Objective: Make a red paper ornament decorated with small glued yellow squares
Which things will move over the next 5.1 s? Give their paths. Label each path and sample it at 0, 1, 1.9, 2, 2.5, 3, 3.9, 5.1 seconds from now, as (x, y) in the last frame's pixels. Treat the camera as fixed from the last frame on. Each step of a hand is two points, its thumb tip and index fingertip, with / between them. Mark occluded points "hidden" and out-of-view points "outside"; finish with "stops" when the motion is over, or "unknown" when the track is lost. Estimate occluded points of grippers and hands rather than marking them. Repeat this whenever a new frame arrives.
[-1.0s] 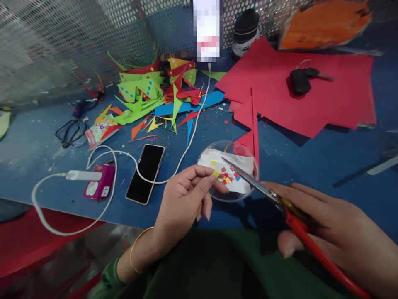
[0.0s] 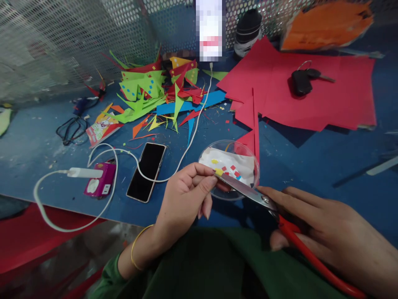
scissors with red and yellow handles: (279, 217) (279, 217) (284, 210) (284, 211) (279, 216) stops
right hand: (280, 219)/(261, 193) (280, 216)/(259, 194) (273, 226)/(259, 190) (271, 230)/(260, 190) (276, 233)/(257, 193) (277, 219)/(259, 192) (277, 221)/(256, 195) (269, 244)/(259, 192)

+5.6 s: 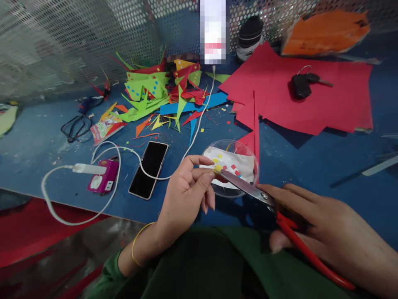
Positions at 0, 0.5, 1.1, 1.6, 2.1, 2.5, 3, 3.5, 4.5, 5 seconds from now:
scissors with red and yellow handles: (277, 211) (285, 207) (288, 213) (288, 217) (286, 216) (287, 218) (286, 218) (287, 220) stops
small yellow paper piece: (218, 168) (215, 168) (219, 176) (215, 172) (226, 174) (228, 176) (226, 174) stops
left hand: (215, 169)/(211, 166) (216, 169)/(218, 169) (224, 178)/(220, 178) (219, 173)/(215, 172) (229, 176)/(230, 178) (231, 176)/(231, 180) (228, 175)/(228, 176) (227, 176)/(228, 177) stops
right hand: (269, 230)/(255, 192) (268, 224)/(258, 185) (272, 237)/(257, 190) (275, 264)/(267, 185) (271, 246)/(265, 188) (272, 246)/(265, 189) (270, 246)/(263, 189) (272, 255)/(261, 190) (272, 244)/(261, 191) (273, 243)/(263, 194)

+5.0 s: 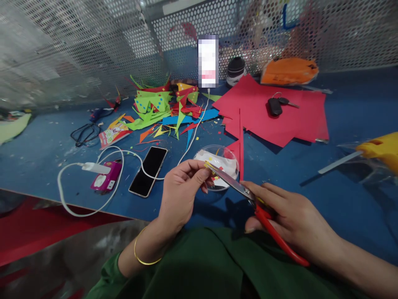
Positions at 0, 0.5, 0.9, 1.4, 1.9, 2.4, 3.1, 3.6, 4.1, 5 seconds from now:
scissors with red and yellow handles: (257, 205) (256, 203) (268, 195) (260, 197) (256, 197) (252, 200) stops
small yellow paper piece: (208, 166) (210, 162) (211, 163) (196, 166) (203, 163) (206, 166) (209, 168) stops
left hand: (213, 167)/(210, 170) (215, 163)/(213, 166) (215, 164)/(210, 168) (198, 165)/(193, 167) (203, 166)/(203, 165) (204, 167)/(205, 167) (207, 170)/(207, 170) stops
right hand: (245, 220)/(241, 187) (246, 210)/(239, 187) (252, 212)/(243, 179) (251, 221)/(241, 184) (245, 230)/(238, 183) (242, 229)/(238, 185) (242, 219)/(237, 186) (242, 217)/(238, 187) (241, 213)/(236, 186) (239, 215)/(233, 189)

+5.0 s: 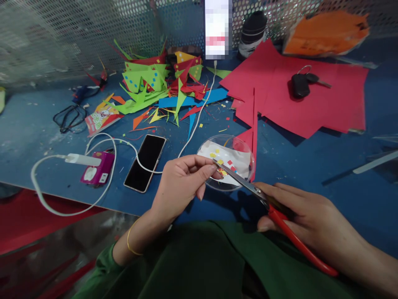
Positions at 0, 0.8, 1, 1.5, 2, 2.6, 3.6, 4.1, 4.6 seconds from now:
scissors with red and yellow handles: (269, 206) (272, 203) (270, 205) (270, 207) (270, 207) (274, 207) (271, 208) (273, 206) (288, 198)
left hand: (215, 165)/(218, 168) (211, 163)/(210, 163) (212, 163)/(211, 164) (213, 165)/(212, 166) (216, 165)/(214, 167) (210, 155)/(217, 164) (217, 163)/(219, 169) (217, 162)/(219, 169) (209, 162)/(214, 166)
right hand: (256, 224)/(245, 188) (256, 238)/(250, 182) (256, 242)/(250, 185) (255, 228)/(250, 187) (259, 234)/(248, 188) (260, 225)/(247, 192) (256, 224)/(246, 192) (258, 221)/(246, 190) (268, 212)/(258, 178)

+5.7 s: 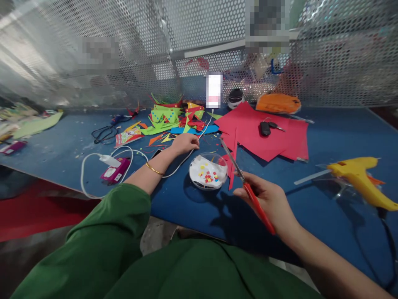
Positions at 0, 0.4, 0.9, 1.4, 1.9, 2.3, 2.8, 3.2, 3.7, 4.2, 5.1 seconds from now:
scissors with red and yellow handles: (244, 182) (246, 180) (245, 175) (247, 174) (249, 174) (245, 174) (254, 152) (250, 145) (257, 148) stops
red paper ornament with triangles: (232, 161) (232, 161) (232, 161) (232, 161) (232, 161) (232, 161) (232, 161) (232, 161) (231, 160) (235, 167) (237, 201)
clear plastic bowl with tissue and paper squares: (208, 171) (208, 171) (208, 171) (208, 171) (208, 171) (210, 168) (207, 167) (208, 167) (202, 158) stops
left hand: (198, 148)/(198, 148) (195, 143)/(194, 144) (189, 147)/(190, 149) (198, 164)/(203, 163) (204, 168)/(200, 158) (215, 186)/(201, 152) (202, 169)/(188, 148) (210, 185)/(208, 164) (202, 176)/(198, 157) (217, 196)/(221, 188) (227, 227)/(230, 226)
right hand: (232, 189)/(231, 177) (234, 185)/(234, 175) (233, 181)/(234, 174) (235, 179)/(237, 172) (236, 179)/(238, 173) (233, 177)/(237, 169) (249, 161)/(254, 151) (253, 148)/(256, 150) (232, 167)/(233, 167) (243, 181)/(233, 176) (246, 233)/(238, 226)

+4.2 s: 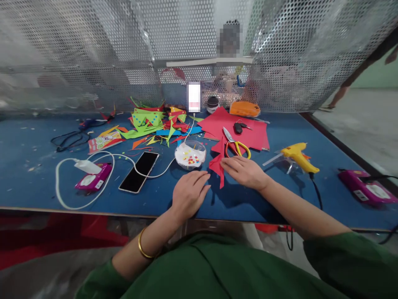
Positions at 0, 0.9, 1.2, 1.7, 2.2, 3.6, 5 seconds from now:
red paper ornament with triangles: (220, 159) (225, 186) (226, 186) (225, 180) stops
left hand: (209, 184)/(212, 176) (220, 208)/(222, 207) (221, 207)/(221, 208) (219, 202)/(218, 204) (219, 200)/(216, 205) (218, 220)/(219, 206) (225, 223)/(225, 206)
right hand: (228, 168)/(220, 167) (235, 209)/(228, 206) (235, 210)/(229, 210) (233, 202)/(234, 206) (232, 201)/(235, 204) (233, 222)/(230, 201) (236, 223)/(232, 204)

